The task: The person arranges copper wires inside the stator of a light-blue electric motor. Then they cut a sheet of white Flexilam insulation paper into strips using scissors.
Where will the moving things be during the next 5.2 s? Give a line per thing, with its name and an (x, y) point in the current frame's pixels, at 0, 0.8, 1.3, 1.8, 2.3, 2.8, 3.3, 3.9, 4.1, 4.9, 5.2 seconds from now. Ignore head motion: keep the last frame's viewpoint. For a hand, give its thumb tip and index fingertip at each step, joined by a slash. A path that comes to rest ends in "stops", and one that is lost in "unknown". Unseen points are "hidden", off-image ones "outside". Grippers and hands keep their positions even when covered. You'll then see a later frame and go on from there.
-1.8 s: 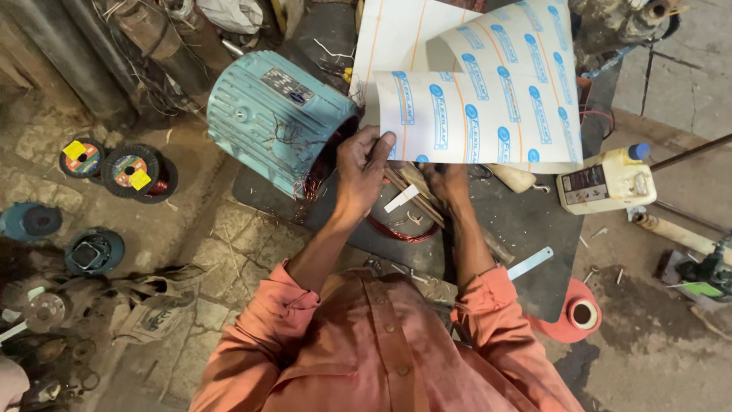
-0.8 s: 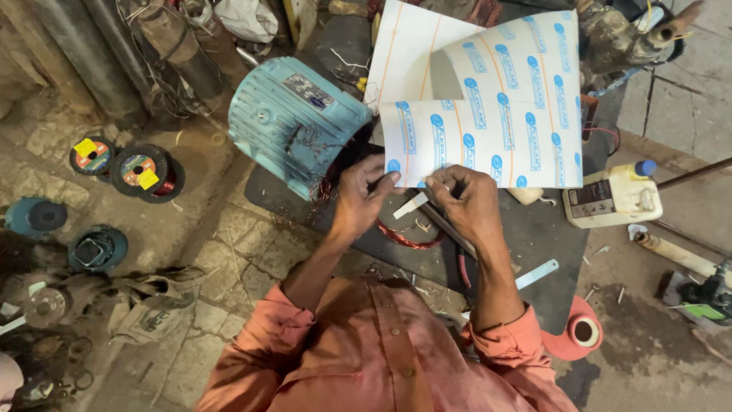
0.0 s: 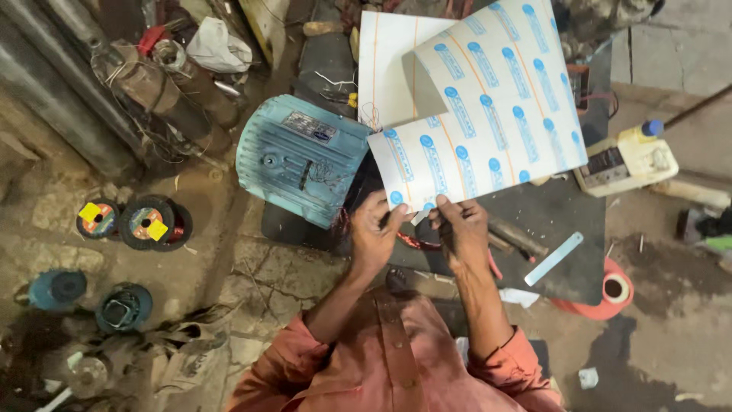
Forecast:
large white Flexilam insulation sheet: (486, 114) (497, 108) (505, 108) (499, 111) (494, 114) (496, 114) (495, 115) (495, 115) (497, 115) (499, 116) (504, 120)
small white template strip: (421, 207) (427, 205) (437, 210) (433, 218) (434, 218) (434, 218) (435, 220) (435, 220) (436, 220) (444, 224) (459, 240)
left hand: (406, 206)/(404, 191) (413, 205)/(418, 200) (421, 212)/(425, 209) (419, 220)/(424, 217) (420, 220)/(423, 219) (421, 220)/(425, 219) (422, 222)/(426, 222) (421, 222)/(426, 222) (423, 221)/(427, 222) (424, 215)/(423, 213) (428, 191)/(413, 163)
right hand: (442, 198)/(440, 199) (446, 194)/(449, 192) (452, 202)/(455, 199) (447, 209)/(452, 207) (447, 210)/(452, 206) (448, 210)/(454, 206) (449, 212)/(455, 208) (450, 212)/(455, 209) (450, 212)/(456, 210) (458, 217)/(459, 214) (479, 225)/(480, 226)

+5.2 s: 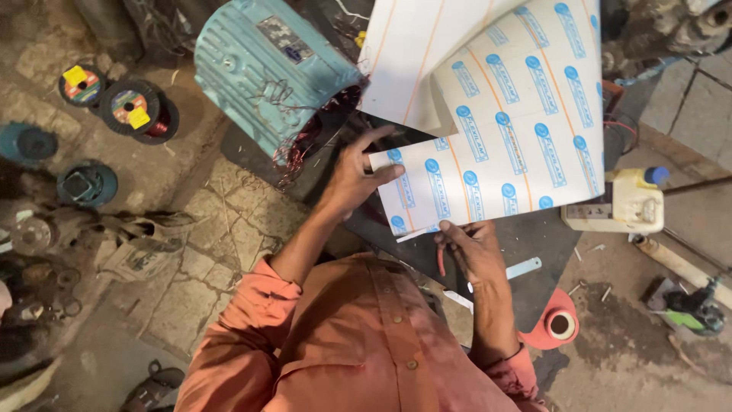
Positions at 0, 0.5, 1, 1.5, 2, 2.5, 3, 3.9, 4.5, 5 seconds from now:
large white Flexilam insulation sheet: (501, 122) (503, 130) (485, 144) (483, 158) (484, 144) (484, 123) (472, 99) stops
small white template strip: (419, 233) (446, 238) (452, 244) (416, 259) (406, 240) (398, 226) (396, 192) (404, 196) (391, 198) (388, 199)
left hand: (399, 173)/(394, 140) (404, 180)/(399, 171) (393, 204)/(397, 195) (397, 225)/(406, 219) (385, 197)/(398, 190) (374, 160)/(387, 136) (369, 192)/(372, 177) (368, 193)/(366, 179) stops
right hand: (442, 225)/(443, 225) (460, 230)/(458, 231) (454, 259)/(456, 254) (429, 260)/(433, 259) (426, 249)/(427, 245) (425, 218)/(424, 214) (400, 189)/(400, 184) (394, 192)/(407, 188) (412, 200)/(425, 198) (405, 192)/(406, 191)

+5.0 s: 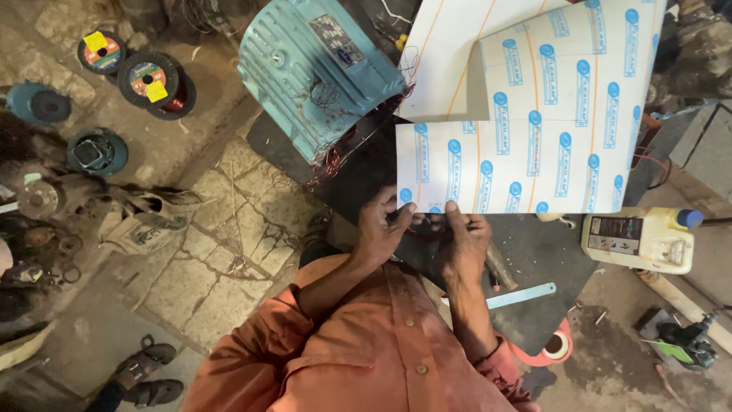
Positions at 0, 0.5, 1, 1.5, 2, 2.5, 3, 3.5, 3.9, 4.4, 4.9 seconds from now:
large white Flexilam insulation sheet: (534, 121) (531, 121) (530, 118) (530, 119) (529, 119) (529, 119) (532, 121) (530, 120) (532, 118) (549, 106) (578, 93)
left hand: (413, 204)/(412, 190) (413, 205)/(413, 191) (412, 203)/(412, 190) (412, 202)/(414, 193) (413, 202)/(415, 198) (415, 203)/(418, 199) (415, 203)/(419, 198) (414, 202)/(417, 199) (414, 201)/(418, 200) (424, 159)/(427, 163) (442, 133)/(442, 117)
right hand: (450, 204)/(449, 202) (449, 205)/(449, 203) (447, 204)/(448, 204) (448, 203)/(449, 202) (449, 203)/(450, 203) (452, 202)/(453, 200) (452, 202)/(453, 201) (450, 203)/(452, 203) (451, 201)/(452, 203) (448, 201)/(449, 197) (503, 186)/(504, 175)

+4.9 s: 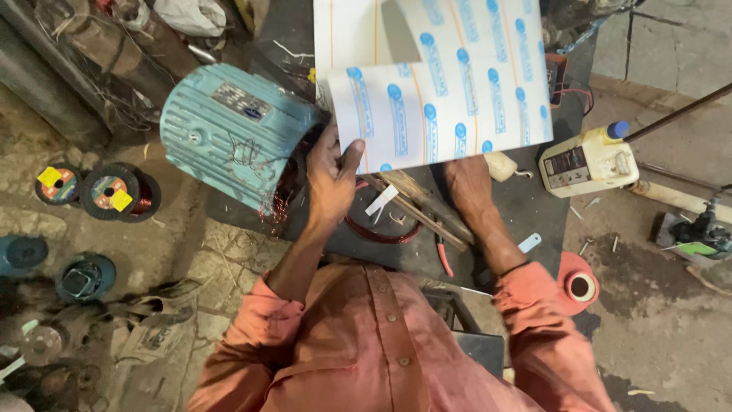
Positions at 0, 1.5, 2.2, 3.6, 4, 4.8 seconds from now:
large white Flexilam insulation sheet: (460, 63) (440, 73) (442, 78) (436, 78) (438, 83) (439, 84)
large dark metal scissors: hidden (426, 230) (405, 229) (407, 223) stops
left hand: (361, 139)/(358, 125) (355, 164)/(354, 146) (359, 175)/(358, 152) (359, 180)/(356, 151) (363, 190)/(352, 151) (364, 192)/(350, 154)
right hand: (449, 164)/(446, 154) (427, 259)/(423, 241) (397, 254)/(396, 243) (400, 262)/(408, 257) (406, 253)/(406, 252) (397, 255)/(402, 245)

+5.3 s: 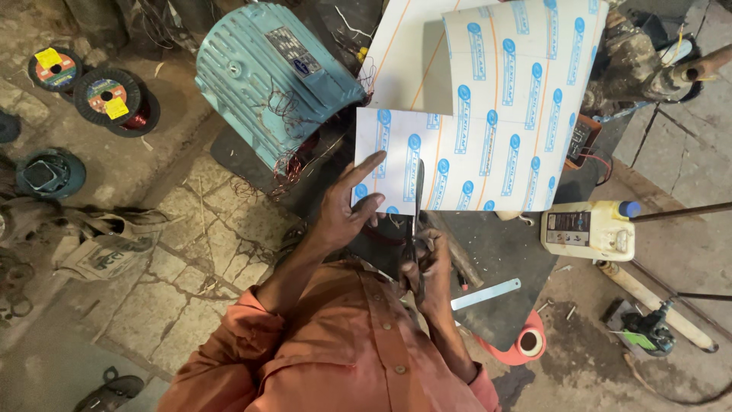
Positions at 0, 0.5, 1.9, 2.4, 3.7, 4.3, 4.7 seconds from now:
large dark metal scissors: (415, 229) (415, 228) (419, 208) (419, 210) (421, 205) (443, 199) (447, 201)
small rectangular piece of Flexilam paper: hidden hidden hidden hidden (386, 187) (379, 189) (390, 227)
left hand: (382, 199)/(383, 155) (382, 200)/(382, 157) (380, 211)/(379, 166) (379, 214)/(379, 167) (378, 223)/(379, 177) (371, 226)/(371, 178) (362, 209)/(352, 162)
right hand: (402, 261)/(417, 236) (396, 259)/(418, 238) (406, 240)/(421, 221) (398, 239)/(421, 221) (396, 233)/(421, 214) (419, 222)/(431, 195) (415, 237)/(426, 202)

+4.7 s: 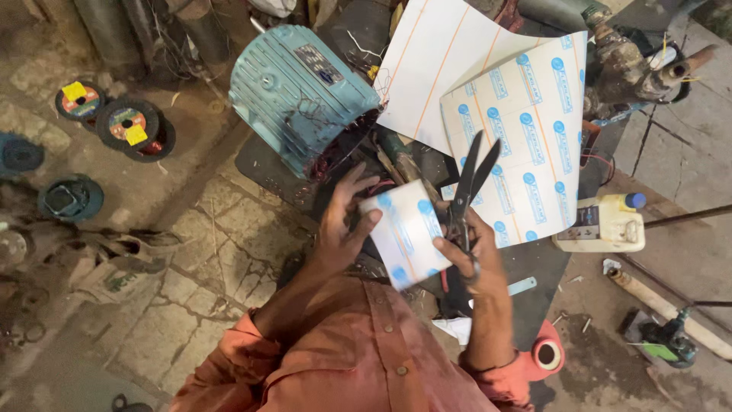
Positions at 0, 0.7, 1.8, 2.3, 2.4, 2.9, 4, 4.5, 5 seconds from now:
large dark metal scissors: (460, 206) (472, 210) (421, 263) (420, 255) (420, 256) (417, 257) (432, 252) (432, 248) (430, 246)
small rectangular piece of Flexilam paper: (407, 233) (393, 234) (468, 189) (470, 183) (468, 184) (468, 187) (478, 205) (472, 212) (475, 224)
left hand: (381, 217)/(369, 174) (356, 233)/(366, 223) (434, 208)/(452, 182) (435, 201)/(454, 170) (432, 202)/(455, 170) (430, 204)/(453, 172) (437, 220)/(466, 178) (434, 226)/(461, 185) (422, 239)/(449, 200)
right hand: (432, 242)/(439, 208) (439, 228)/(482, 203) (402, 286)/(415, 263) (394, 281)/(418, 259) (393, 282)/(417, 259) (384, 288)/(417, 256) (398, 287)/(424, 255) (399, 275)/(416, 258) (402, 276)/(412, 260)

